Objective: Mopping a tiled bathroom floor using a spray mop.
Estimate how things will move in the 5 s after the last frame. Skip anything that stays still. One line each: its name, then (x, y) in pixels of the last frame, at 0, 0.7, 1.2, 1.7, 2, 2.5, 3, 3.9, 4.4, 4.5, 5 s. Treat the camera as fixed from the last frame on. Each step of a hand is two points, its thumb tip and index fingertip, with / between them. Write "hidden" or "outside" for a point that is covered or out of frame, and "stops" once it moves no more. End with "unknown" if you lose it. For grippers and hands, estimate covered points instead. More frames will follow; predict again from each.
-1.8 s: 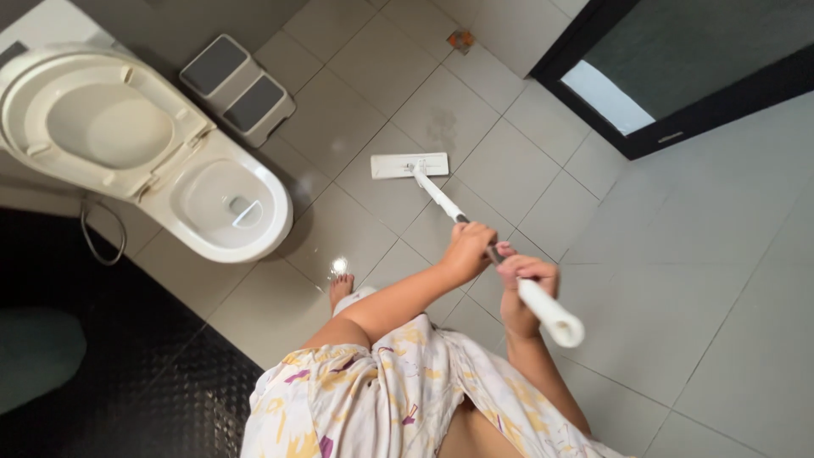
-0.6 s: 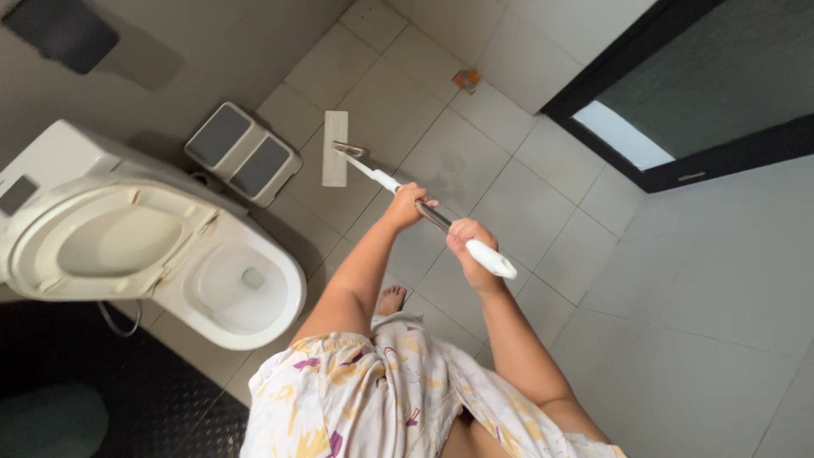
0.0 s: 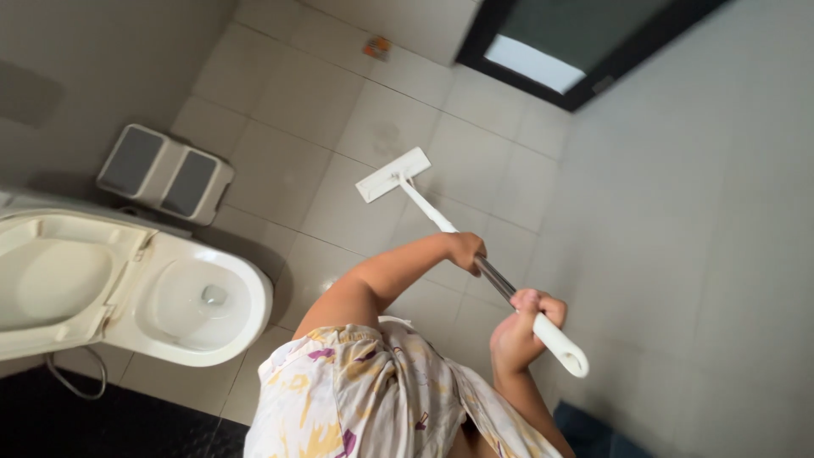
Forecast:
white flat spray mop: (446, 228) (505, 318) (386, 167) (456, 144) (502, 174) (557, 303) (535, 395) (368, 314) (410, 229) (419, 260) (439, 260)
left hand: (478, 275)/(475, 266) (528, 382)/(524, 371) (411, 202)/(409, 194) (467, 179)/(466, 176) (497, 213)/(500, 210) (546, 350)/(553, 342) (549, 452)/(552, 446) (401, 378)/(398, 370) (426, 285)/(424, 276) (436, 315)/(436, 308) (474, 286)/(458, 278)
right hand: (527, 291)/(530, 302) outside (462, 221)/(465, 224) (510, 210)/(512, 212) (539, 254)/(541, 256) (613, 426)/(612, 424) outside outside/(370, 455) (405, 317)/(409, 325) (432, 361)/(432, 366) (516, 456)/(544, 435)

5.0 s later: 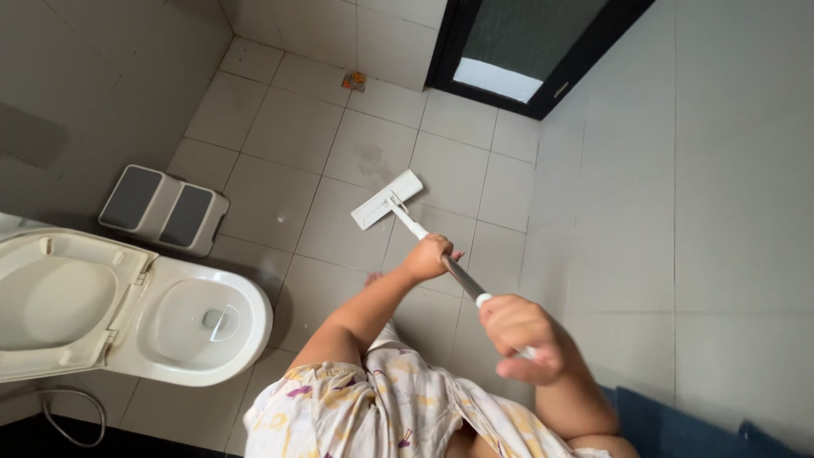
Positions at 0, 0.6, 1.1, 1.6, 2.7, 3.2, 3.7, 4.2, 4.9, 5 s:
white flat spray mop: (421, 233) (437, 48) (485, 7) (442, 24) (447, 8) (425, 2) outside outside outside outside
left hand: (462, 268)/(447, 263) (473, 92)/(455, 101) (498, 49)/(488, 67) (453, 69)/(440, 81) (454, 49)/(452, 63) (428, 44)/(423, 58) (520, 45)/(509, 52) (506, 15)/(498, 24) outside outside
right hand: (498, 362)/(523, 346) (497, 173)/(529, 167) (569, 152)/(600, 136) (533, 174)/(558, 142) (536, 145)/(547, 125) (479, 89)/(491, 74) (601, 85)/(624, 66) (574, 82)/(580, 77) outside outside

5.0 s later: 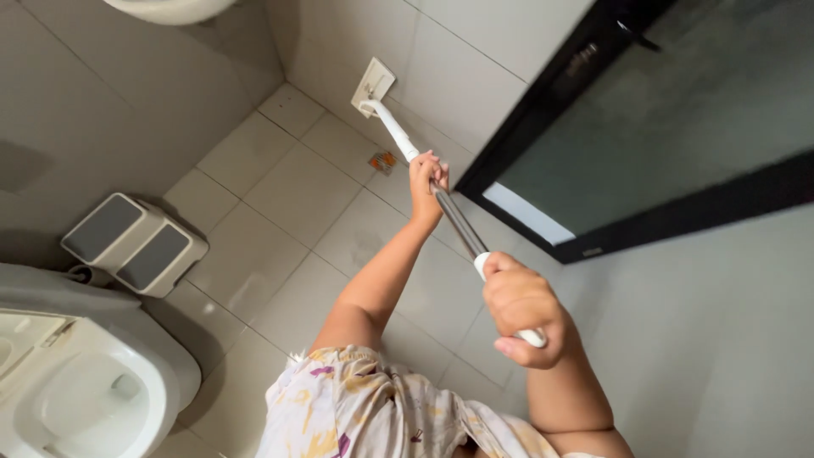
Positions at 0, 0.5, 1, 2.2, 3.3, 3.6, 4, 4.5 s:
white flat spray mop: (412, 154) (316, 51) (299, 27) (478, 160) (339, 116) (253, 82) (217, 62) (280, 7)
left hand: (443, 173)/(441, 165) (352, 89)/(348, 86) (328, 65)/(323, 70) (525, 170)/(509, 183) (406, 94)/(392, 106) (320, 66)/(318, 86) (276, 65)/(276, 85) (329, 33)/(321, 45)
right hand: (505, 349)/(524, 334) (356, 131)/(375, 120) (332, 115)/(350, 104) (638, 353)/(646, 340) (616, 126)/(630, 114) (533, 84)/(540, 55) (474, 103)/(481, 66) (380, 73)/(391, 56)

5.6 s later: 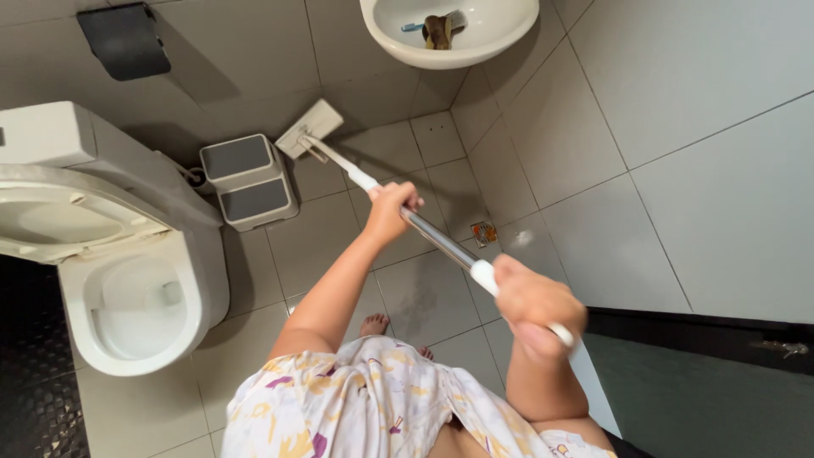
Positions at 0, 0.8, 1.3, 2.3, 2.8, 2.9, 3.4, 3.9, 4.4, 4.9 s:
white flat spray mop: (371, 187) (382, 208) (427, 217) (461, 221) (455, 365) (440, 417) (373, 366) (321, 362) (321, 330) outside
left hand: (411, 192)/(402, 195) (416, 242)/(404, 235) (463, 260)/(446, 253) (473, 265)/(468, 256) (472, 407)/(465, 392) (465, 456)/(461, 439) (398, 386)/(398, 376) (347, 389)/(348, 375) (330, 348)/(342, 343) outside
right hand: (518, 330)/(520, 322) (411, 308)/(418, 310) (469, 303)/(467, 308) (478, 323)/(479, 323) outside outside outside outside (227, 428)/(237, 437) outside

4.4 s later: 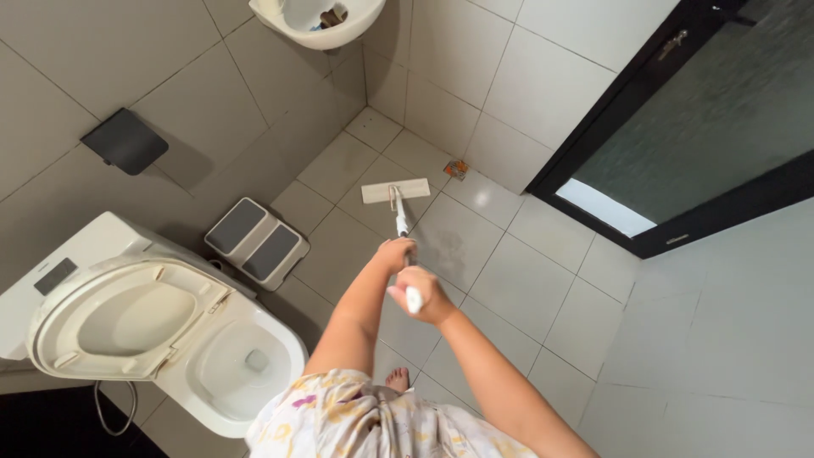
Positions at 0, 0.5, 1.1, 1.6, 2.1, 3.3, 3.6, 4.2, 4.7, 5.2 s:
white flat spray mop: (402, 229) (477, 357) (517, 346) (541, 402) (554, 321) outside outside (583, 406) (527, 407) (514, 355)
left hand: (414, 270)/(419, 262) (508, 391)/(496, 379) (509, 380)/(503, 370) (529, 450)/(535, 445) (535, 368)/(529, 360) outside outside (547, 444)/(557, 443) outside/(525, 457) (507, 394)/(507, 392)
right hand: (394, 289)/(404, 288) outside (503, 433)/(511, 446) outside (518, 385)/(528, 398) outside outside outside outside (488, 434)/(501, 443)

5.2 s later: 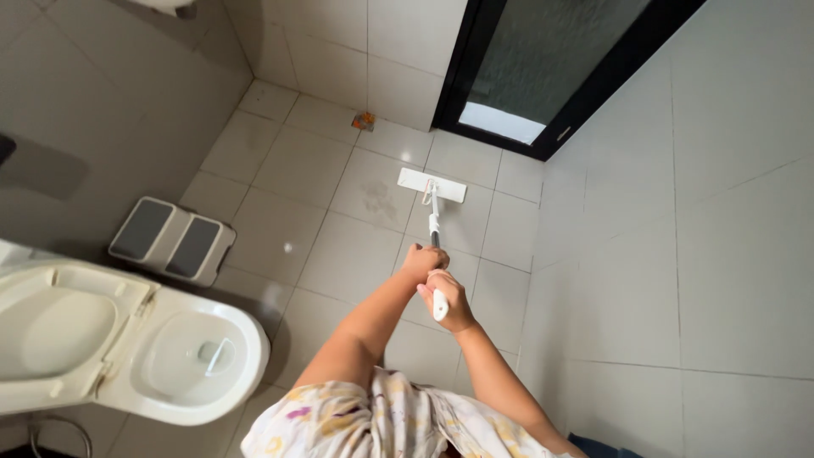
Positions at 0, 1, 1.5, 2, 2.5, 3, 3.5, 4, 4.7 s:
white flat spray mop: (434, 228) (399, 230) (385, 195) (389, 234) (392, 213) (400, 244) (406, 295) (381, 238) (354, 262)
left hand: (442, 271)/(443, 270) (421, 272)/(421, 266) (415, 240)/(416, 235) (416, 276)/(412, 272) (414, 252)/(412, 248) (428, 277)/(425, 276) (439, 329)/(437, 324) (403, 280)/(407, 273) (393, 286)/(395, 281)
right hand: (421, 285)/(432, 287) (416, 297)/(426, 295) (399, 244)/(408, 247) (392, 291)/(410, 293) (396, 271)/(410, 272) (415, 305)/(428, 308) (434, 385)/(453, 372) (399, 317)/(409, 311) (397, 319)/(401, 316)

